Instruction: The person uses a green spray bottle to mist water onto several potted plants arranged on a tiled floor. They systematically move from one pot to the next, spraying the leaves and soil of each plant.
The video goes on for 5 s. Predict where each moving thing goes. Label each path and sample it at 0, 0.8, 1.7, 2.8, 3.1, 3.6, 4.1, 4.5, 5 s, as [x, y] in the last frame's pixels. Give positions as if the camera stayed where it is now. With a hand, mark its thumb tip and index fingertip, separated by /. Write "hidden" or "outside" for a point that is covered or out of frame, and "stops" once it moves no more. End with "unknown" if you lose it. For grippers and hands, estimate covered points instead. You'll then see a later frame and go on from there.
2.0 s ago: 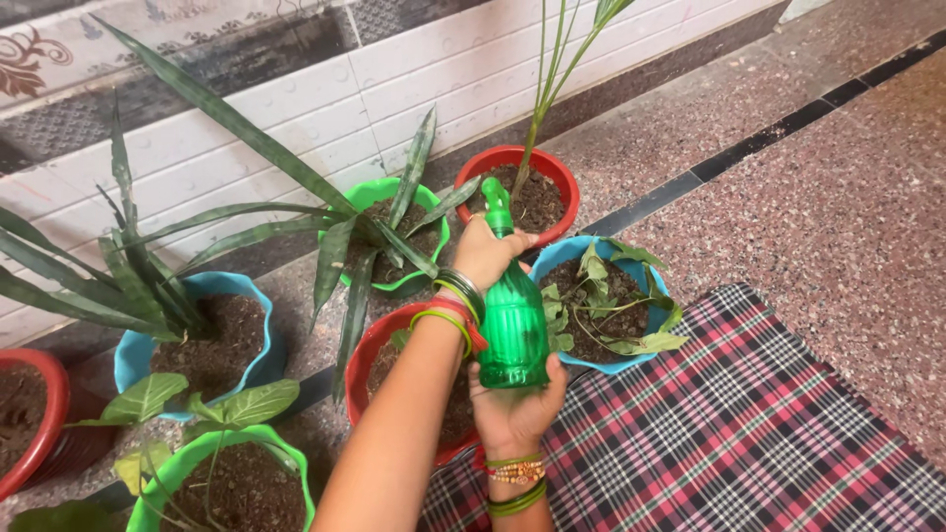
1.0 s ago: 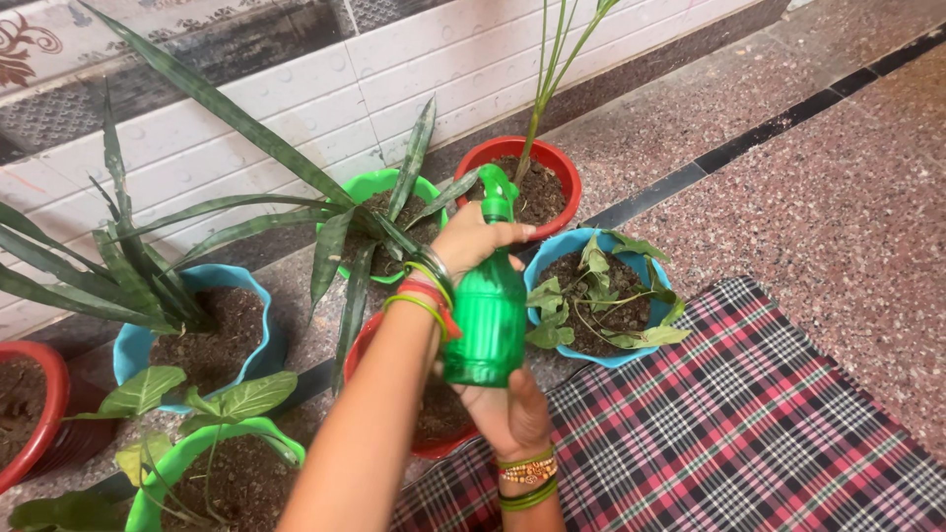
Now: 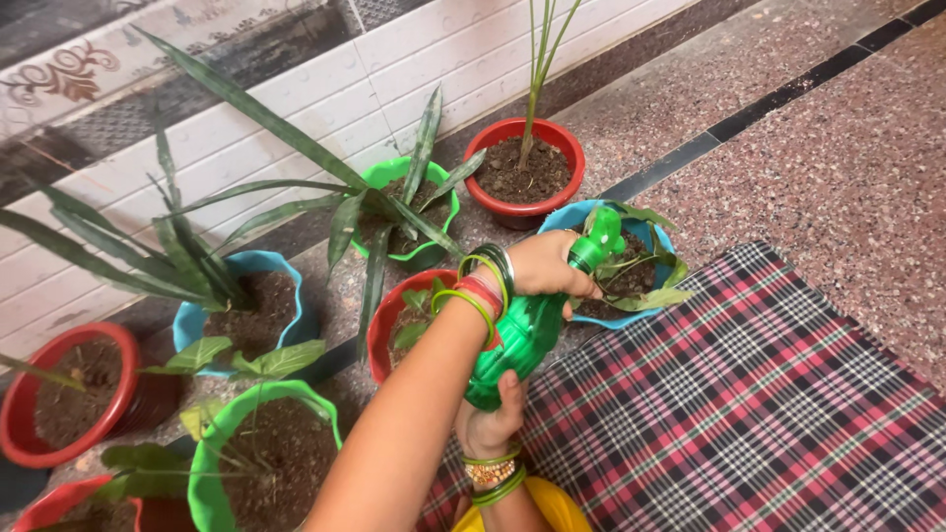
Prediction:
green spray bottle: [535, 316] [378, 456] [368, 466] outside outside outside outside outside outside
left hand: [597, 296]/[603, 289] [405, 379]/[405, 370] [396, 393]/[392, 372] [270, 516]/[287, 509] outside outside/[280, 528] outside outside/[361, 525] outside
right hand: [513, 377]/[504, 326] [391, 501]/[363, 471] [388, 500]/[360, 477] outside outside outside/[277, 531] [294, 488]/[287, 460] outside outside

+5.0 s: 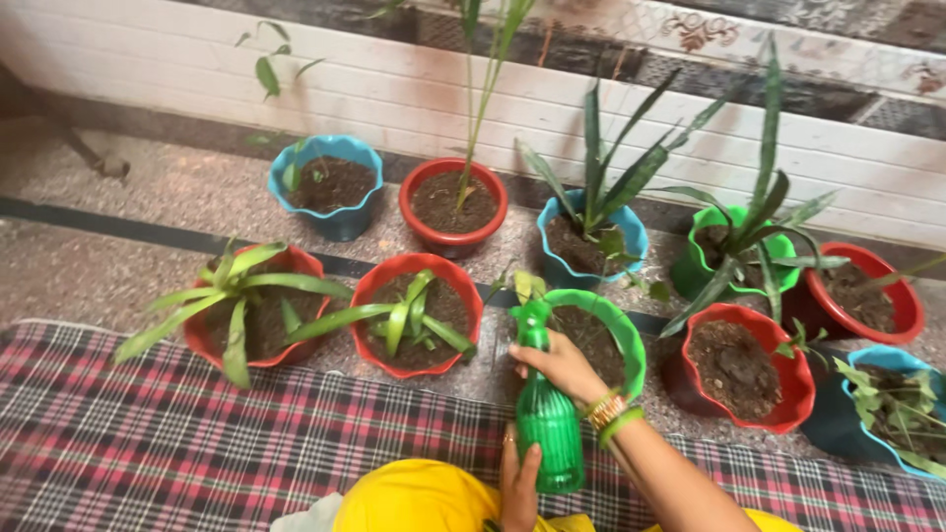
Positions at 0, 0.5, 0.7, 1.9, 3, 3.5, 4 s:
green spray bottle: [544, 408] [515, 382] [513, 383] [417, 355] [394, 263] [388, 265] [386, 270]
left hand: [531, 443]/[518, 421] [523, 422]/[519, 396] [524, 421]/[525, 399] [440, 384]/[430, 361] [387, 365]/[383, 323] [376, 369]/[380, 328] [364, 374]/[380, 330]
right hand: [512, 351]/[517, 352] [464, 353]/[461, 330] [465, 351]/[464, 328] [350, 322]/[358, 312] [385, 201]/[387, 191] [367, 204]/[370, 207] [358, 214]/[362, 218]

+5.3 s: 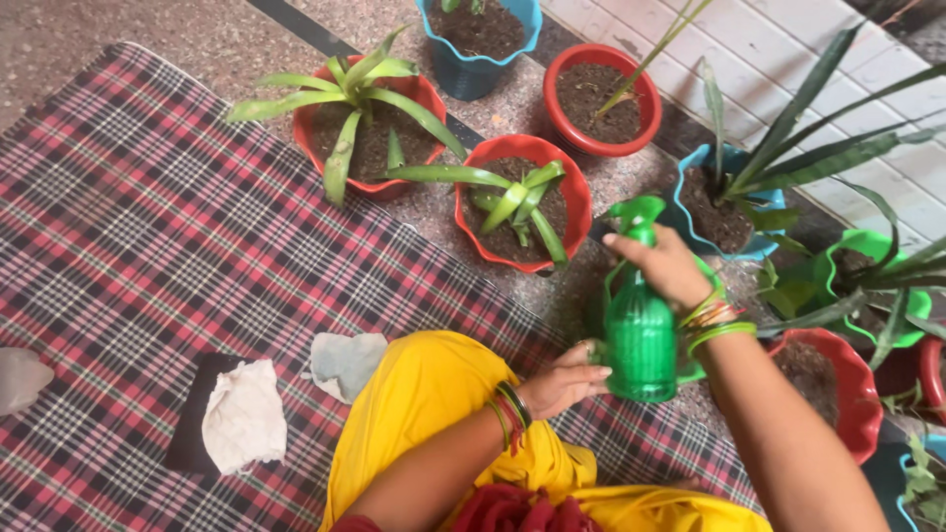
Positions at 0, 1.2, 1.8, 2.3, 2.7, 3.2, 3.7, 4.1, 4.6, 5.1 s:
green spray bottle: [639, 313] [660, 479] [669, 464] [738, 422] [768, 378] [760, 377] [756, 495] [767, 483] [765, 472] [813, 432]
left hand: [603, 370]/[615, 354] [618, 494]/[620, 470] [616, 461]/[624, 452] [651, 429]/[667, 420] [670, 387]/[698, 377] [670, 401]/[680, 365] [665, 512]/[697, 465] [659, 482]/[673, 440] [662, 472]/[673, 442] [708, 437]/[716, 411]
right hand: [611, 241]/[618, 243] [695, 411]/[684, 410] [716, 404]/[702, 402] [795, 359]/[778, 358] [833, 320]/[809, 324] [836, 332]/[820, 335] [815, 468]/[801, 464] [846, 463]/[833, 461] [842, 452]/[828, 444] [896, 397]/[886, 402]

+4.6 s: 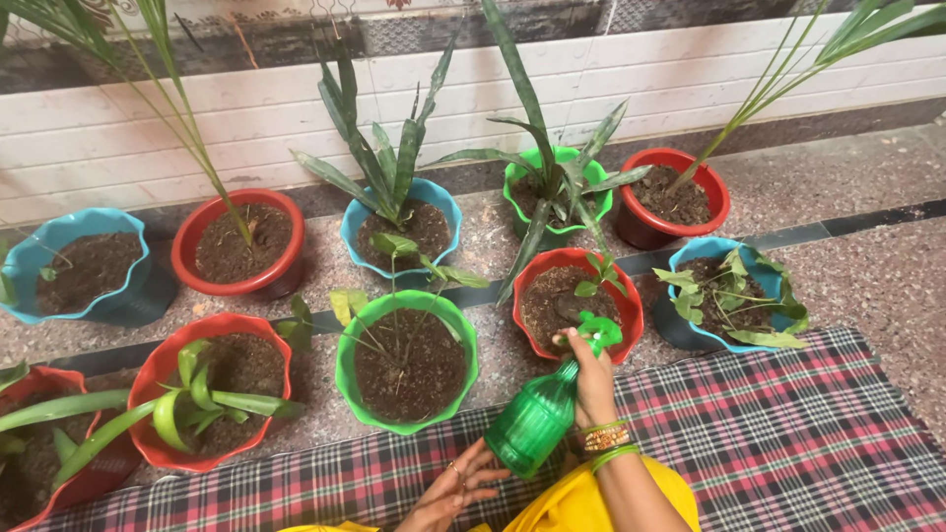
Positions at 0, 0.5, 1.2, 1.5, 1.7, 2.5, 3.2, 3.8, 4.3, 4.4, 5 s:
green spray bottle: [544, 403] [534, 348] [525, 314] [533, 322] [544, 341] [688, 361] [658, 355] [648, 332] [633, 334] [614, 338] [544, 347]
left hand: [460, 494]/[484, 440] [463, 433]/[481, 391] [486, 374]/[489, 353] [483, 381]/[485, 357] [484, 394]/[488, 367] [656, 408]/[611, 347] [623, 401]/[594, 357] [602, 373]/[575, 332] [588, 386]/[563, 345] [575, 395]/[549, 355] [530, 405]/[515, 373]
right hand: [574, 336]/[567, 337] [551, 274]/[555, 280] [544, 254]/[549, 240] [571, 268]/[575, 242] [590, 285]/[590, 270] [746, 320]/[740, 318] [708, 306]/[703, 300] [707, 292]/[699, 282] [692, 298]/[680, 275] [663, 289]/[646, 277] [551, 281]/[551, 276]

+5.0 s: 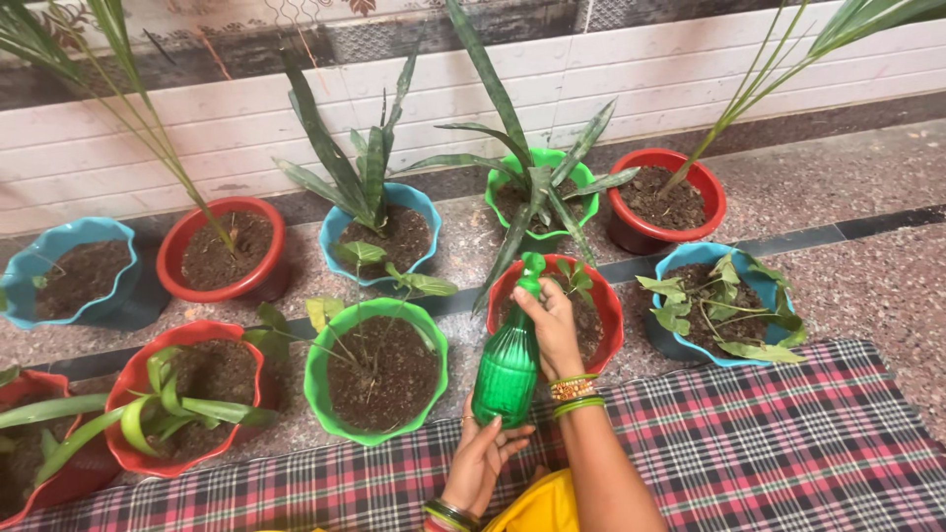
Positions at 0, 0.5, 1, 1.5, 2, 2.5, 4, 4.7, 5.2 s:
green spray bottle: [511, 358] [495, 366] [477, 430] [468, 439] [464, 469] [454, 478] [301, 458] [275, 441] [236, 385]
left hand: [496, 418]/[485, 383] [478, 418]/[474, 388] [427, 501]/[432, 456] [393, 494]/[426, 460] [406, 483]/[438, 468] [424, 511]/[439, 481] [306, 489]/[298, 433] [277, 474]/[279, 430] [234, 461]/[238, 425]
right hand: [516, 289]/[518, 284] [495, 310]/[499, 290] [511, 360]/[506, 355] [494, 360]/[485, 357] [440, 387]/[428, 384] [434, 406]/[425, 385] [227, 423]/[236, 395] [215, 391]/[222, 392] [210, 315]/[211, 310]

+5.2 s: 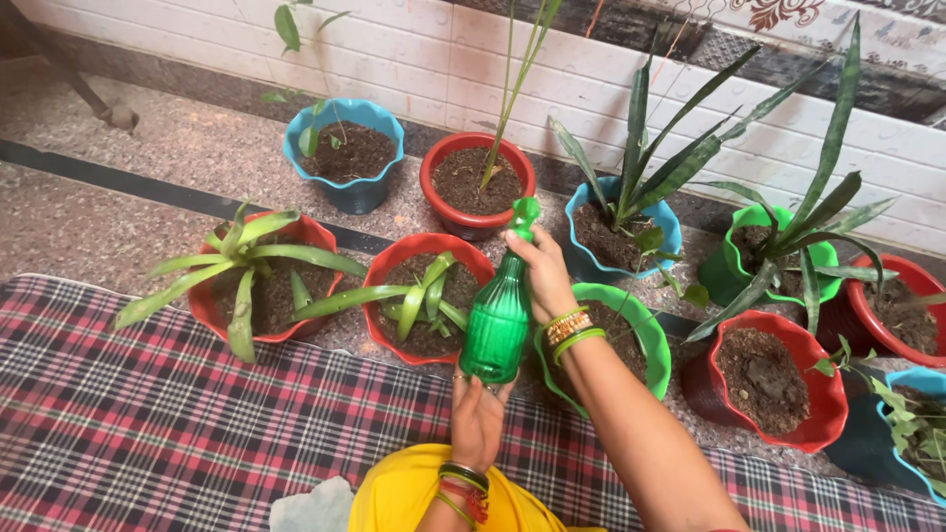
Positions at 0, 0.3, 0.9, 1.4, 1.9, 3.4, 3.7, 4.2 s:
green spray bottle: [501, 307] [500, 301] [549, 311] [588, 328] [648, 491] [733, 486] [737, 459] [737, 445]
left hand: [476, 374]/[472, 341] [476, 369]/[473, 341] [514, 388]/[498, 343] [529, 409]/[535, 364] outside/[611, 513] outside/[705, 483] [698, 509]/[679, 455] [706, 495]/[687, 442]
right hand: [513, 236]/[509, 231] [509, 235]/[510, 231] [588, 243]/[584, 246] [622, 263]/[616, 271] [649, 410]/[631, 394] [775, 411]/[764, 417] [796, 412]/[787, 403] [790, 400]/[776, 395]

